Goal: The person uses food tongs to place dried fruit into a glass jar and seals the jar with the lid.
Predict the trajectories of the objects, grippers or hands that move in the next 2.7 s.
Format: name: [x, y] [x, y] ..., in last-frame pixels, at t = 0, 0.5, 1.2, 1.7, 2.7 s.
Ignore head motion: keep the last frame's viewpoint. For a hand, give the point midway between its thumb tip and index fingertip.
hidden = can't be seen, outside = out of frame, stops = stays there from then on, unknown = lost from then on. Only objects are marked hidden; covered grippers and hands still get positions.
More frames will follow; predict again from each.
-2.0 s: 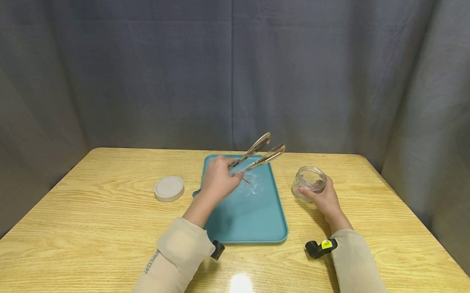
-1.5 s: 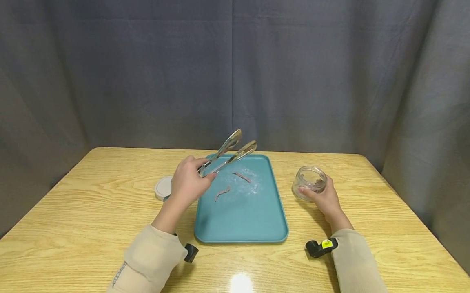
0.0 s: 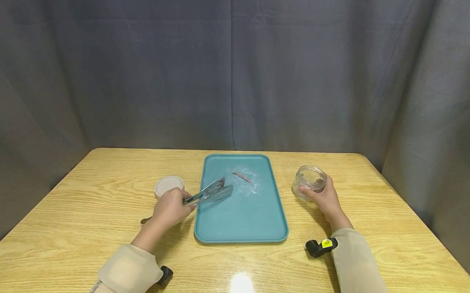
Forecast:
metal food tongs: [191, 201] [190, 201] [191, 201] [192, 189] [229, 157]
wavy dried fruit strip: hidden hidden [226, 191] [222, 173] [266, 147]
left hand: [197, 199] [196, 201] [196, 200] [196, 189] [231, 159]

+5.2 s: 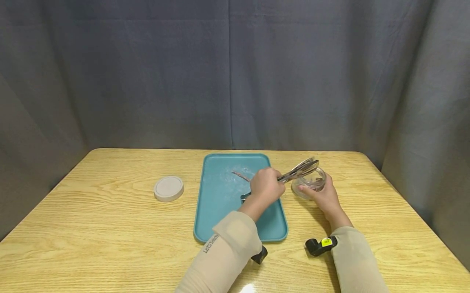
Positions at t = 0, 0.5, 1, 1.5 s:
metal food tongs: [283, 178] [281, 178] [268, 168] [243, 163]
left hand: [278, 183] [275, 184] [268, 170] [247, 163]

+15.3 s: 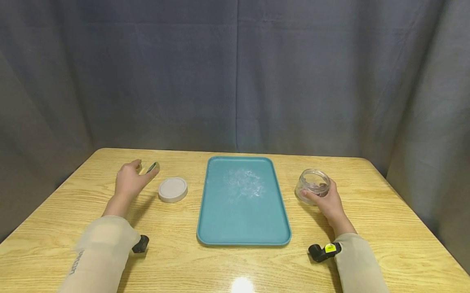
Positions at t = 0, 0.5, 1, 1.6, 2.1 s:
white round jar lid: [173, 189] [175, 187] [175, 188] [174, 182] [183, 170]
left hand: [155, 164] [182, 178] [179, 185] [178, 179] [186, 168]

